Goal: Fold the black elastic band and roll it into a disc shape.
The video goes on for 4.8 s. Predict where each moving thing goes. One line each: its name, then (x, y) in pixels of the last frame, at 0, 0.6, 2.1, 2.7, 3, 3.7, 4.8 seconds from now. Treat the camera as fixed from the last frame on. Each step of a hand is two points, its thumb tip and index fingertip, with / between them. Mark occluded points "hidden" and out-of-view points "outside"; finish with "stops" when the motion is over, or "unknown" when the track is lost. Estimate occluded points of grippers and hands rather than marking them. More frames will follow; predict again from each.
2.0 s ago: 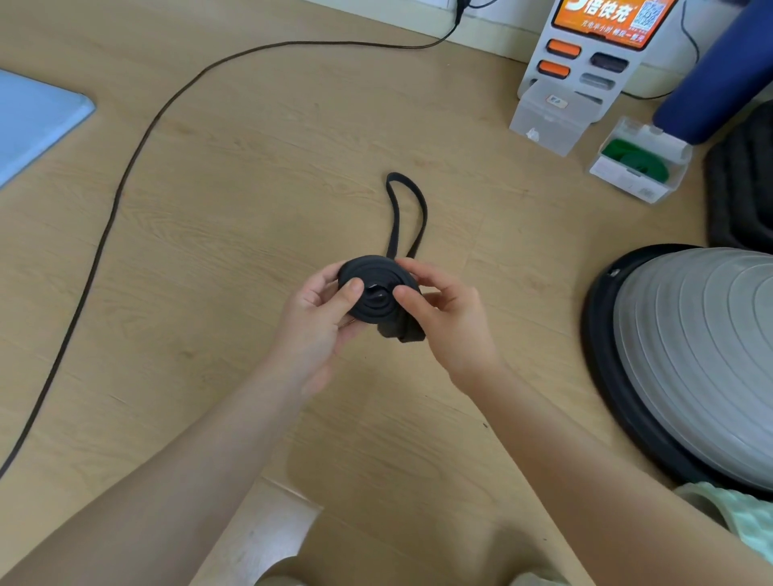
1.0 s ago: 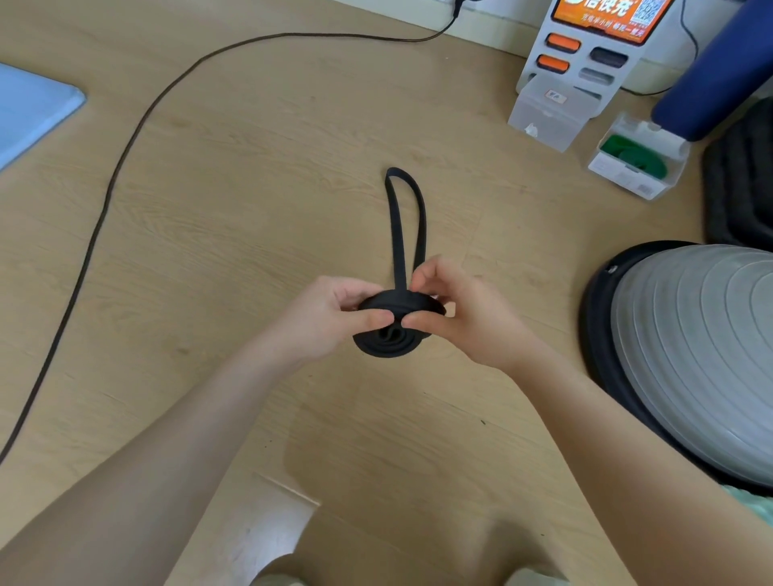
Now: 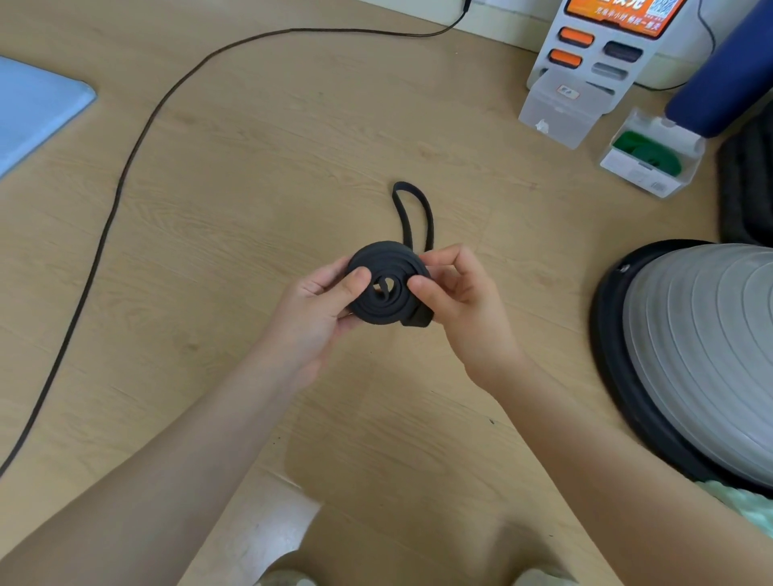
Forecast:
black elastic band: (386, 283) (408, 326) (410, 312) (380, 321) (377, 294) (410, 348) (405, 303)
left hand: (369, 271)/(381, 252) (406, 335)/(409, 312) (393, 319)/(396, 287) (378, 318)/(381, 297) (370, 288)/(372, 265) (408, 332)/(411, 306) (387, 295)/(385, 279)
right hand: (409, 278)/(416, 271) (412, 314)/(406, 294) (431, 303)/(409, 269) (417, 324)/(398, 281) (412, 297)/(417, 290) (415, 330)/(394, 303) (427, 279)/(427, 262)

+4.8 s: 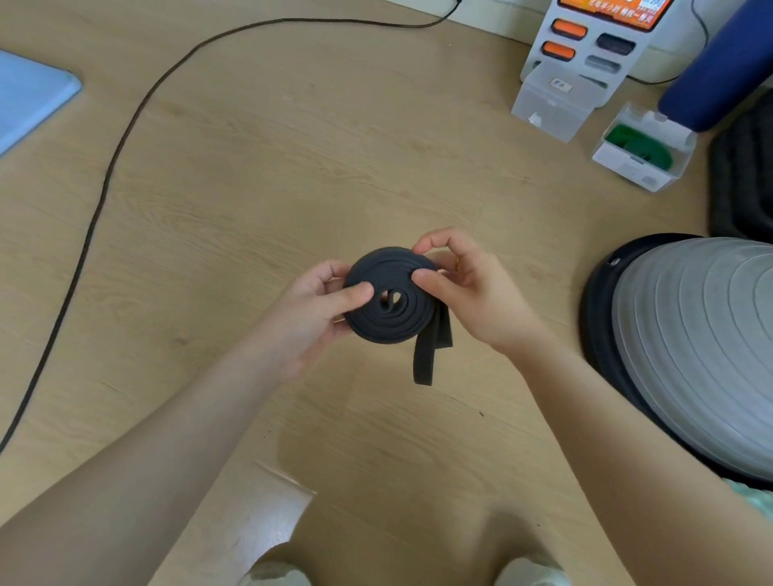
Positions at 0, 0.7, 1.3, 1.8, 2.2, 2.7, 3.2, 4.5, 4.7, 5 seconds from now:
black elastic band: (391, 296) (387, 310) (402, 340) (388, 325) (377, 312) (387, 312) (401, 340) (402, 357) (398, 355) (399, 298)
left hand: (374, 287)/(371, 272) (374, 288)/(378, 274) (380, 332)/(383, 309) (381, 310)/(394, 290) (369, 293)/(379, 275) (369, 304)/(375, 293) (404, 332)/(401, 318) (401, 349)/(401, 328) (396, 347)/(395, 334) (382, 289)/(388, 270)
right hand: (414, 271)/(413, 255) (412, 295)/(417, 275) (409, 317)/(403, 299) (409, 319)/(410, 288) (412, 297)/(407, 284) (408, 292)/(397, 261) (403, 322)/(415, 294) (398, 335)/(402, 301) (410, 345)/(415, 320) (445, 293)/(443, 277)

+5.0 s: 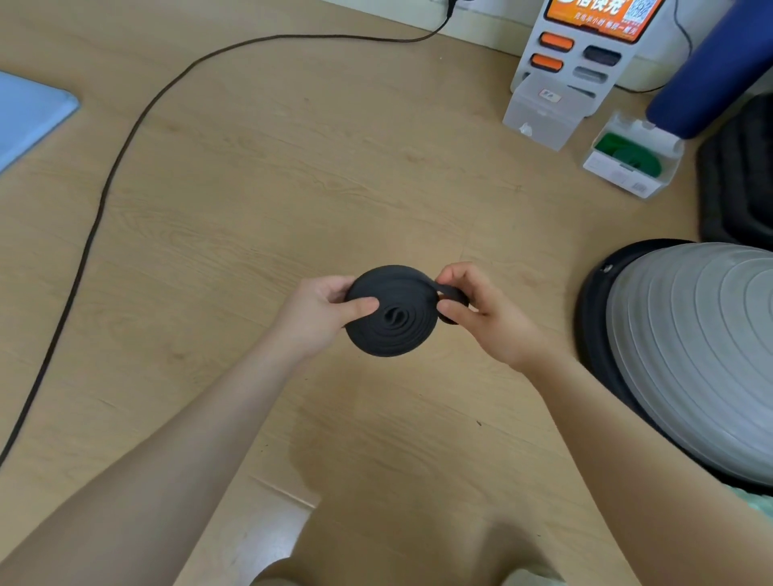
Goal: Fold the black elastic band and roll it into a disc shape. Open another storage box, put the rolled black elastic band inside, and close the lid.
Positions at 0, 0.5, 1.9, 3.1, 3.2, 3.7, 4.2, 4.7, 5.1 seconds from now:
black elastic band: (393, 311) (383, 307) (457, 285) (611, 191) (650, 153) (600, 49) (516, 70) (506, 95) (497, 121)
left hand: (376, 302)/(381, 283) (364, 291)/(370, 275) (432, 277)/(433, 270) (584, 181)/(573, 166) (619, 132)/(609, 117) (579, 21)/(568, 15) (531, 60)/(546, 55) (514, 84)/(526, 78) (510, 110)/(520, 108)
right hand: (438, 304)/(436, 289) (437, 295)/(423, 279) (512, 273)/(504, 259) (647, 188)/(665, 169) (690, 151)/(711, 125) (625, 56)/(639, 38) (534, 71)/(539, 46) (542, 94)/(558, 89) (543, 144)/(553, 122)

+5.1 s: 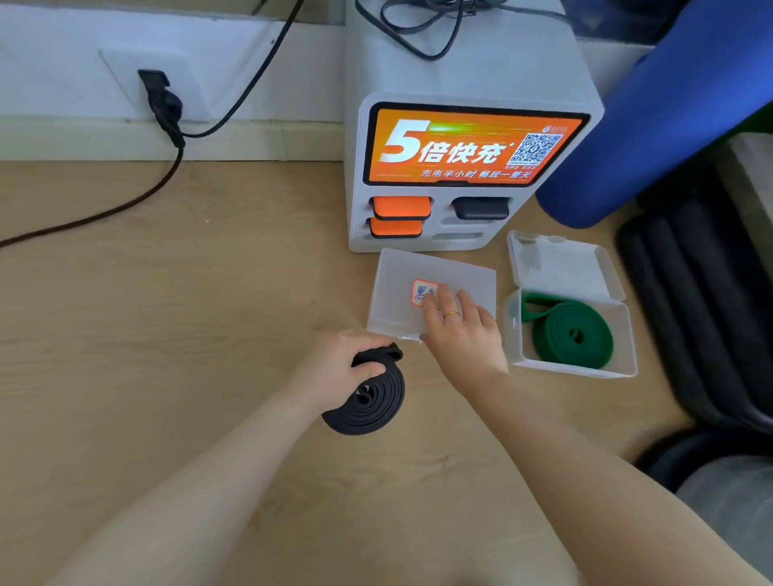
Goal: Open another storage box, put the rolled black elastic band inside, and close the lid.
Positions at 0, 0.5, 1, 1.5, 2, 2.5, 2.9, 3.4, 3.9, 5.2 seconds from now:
black elastic band: (366, 394) (385, 386) (380, 428) (414, 389) (417, 392) (403, 410) (440, 373) (426, 384) (427, 378) (433, 361)
translucent storage box labeled 黑色 (black): (429, 297) (438, 316) (445, 344) (465, 348) (466, 332) (455, 341) (493, 348) (476, 349) (477, 337) (507, 329)
left hand: (379, 364)/(392, 338) (390, 351)/(399, 323) (387, 385)/(396, 355) (408, 342)/(416, 318) (403, 352)/(403, 336) (388, 365)/(391, 354) (415, 333)/(422, 317) (418, 382)/(409, 338) (423, 408)/(410, 339) (430, 359)/(413, 335)
right hand: (445, 352)/(444, 312) (448, 321)/(452, 300) (483, 298)/(482, 280) (489, 312)/(493, 281) (549, 309)/(523, 256) (466, 334)/(478, 302) (422, 440)/(465, 338) (421, 428)/(449, 345) (419, 416)/(444, 346) (447, 376)/(453, 358)

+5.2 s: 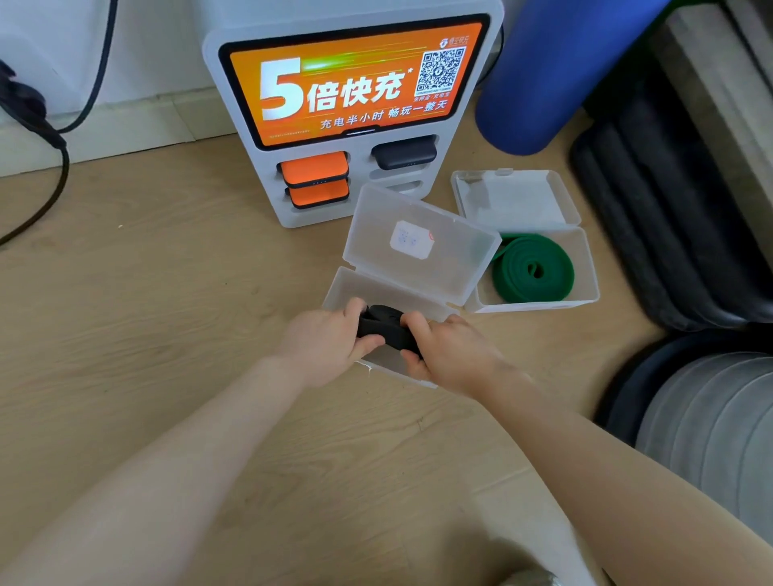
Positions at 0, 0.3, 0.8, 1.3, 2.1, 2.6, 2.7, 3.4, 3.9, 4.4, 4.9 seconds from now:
black elastic band: (386, 327) (397, 311) (402, 319) (396, 348) (388, 347) (383, 356) (384, 356) (385, 356) (379, 362) (380, 370) (378, 375)
left hand: (381, 327)/(362, 304) (372, 316)/(379, 276) (383, 309)/(375, 266) (363, 329)/(367, 309) (363, 325)/(366, 315) (335, 335)/(351, 331) (330, 341)/(350, 335) (345, 356)/(358, 328) (348, 350)/(361, 341) (337, 374)/(352, 358) (310, 363)/(332, 349)
right hand: (401, 341)/(408, 320) (412, 316)/(412, 293) (402, 325)/(401, 300) (390, 350)/(392, 325) (413, 348)/(417, 315) (420, 369)/(408, 342) (428, 367)/(413, 339) (443, 359)/(416, 333) (421, 380)/(405, 332) (430, 374)/(403, 348) (429, 379)/(403, 337)

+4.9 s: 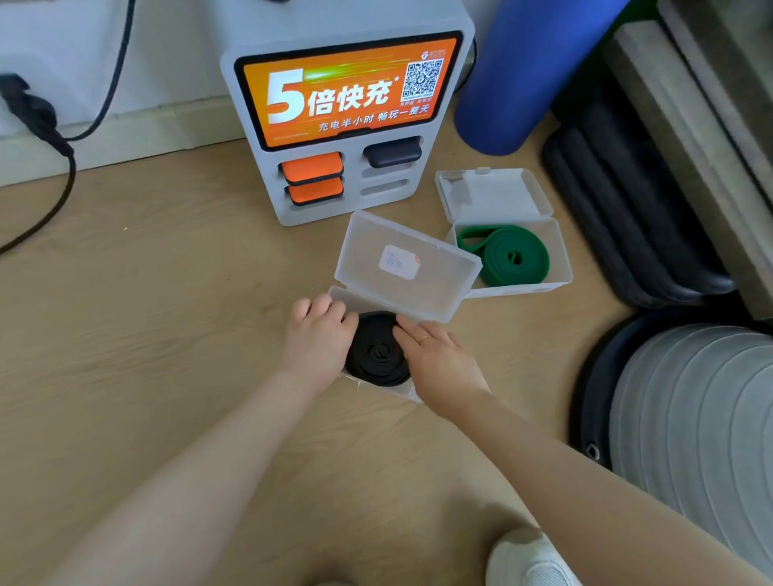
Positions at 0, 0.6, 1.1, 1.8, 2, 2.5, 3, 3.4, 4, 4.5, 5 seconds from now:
black elastic band: (378, 349) (378, 281) (378, 281) (378, 281) (378, 281) (378, 281) (378, 281) (378, 281) (378, 281) (378, 281) hidden
translucent storage box labeled 黑色 (black): (396, 304) (391, 302) (392, 295) (378, 278) (377, 275) stops
clear storage box with white paper insert, labeled 绿色 (green): (504, 233) (504, 233) (504, 233) (504, 233) (504, 233) (504, 233) (504, 233) (514, 222) (505, 254) stops
left hand: (313, 348)/(332, 334) (307, 327)/(323, 314) (352, 297)/(340, 290) (337, 300)/(321, 298) (344, 303)/(342, 305) (329, 307)/(296, 301) (472, 204)/(466, 193) (461, 153)/(493, 169) (454, 294)/(477, 250) (472, 280)/(474, 267) (386, 328)/(392, 266)
right hand: (424, 357)/(398, 320) (461, 276)/(446, 249) (438, 309)/(468, 275) (403, 297)/(409, 306) (391, 298)/(388, 300) (411, 294)/(411, 320) (549, 202)/(562, 187) (606, 163)/(550, 169) (532, 277)/(521, 294) (514, 280)/(511, 277) (504, 268)/(501, 263)

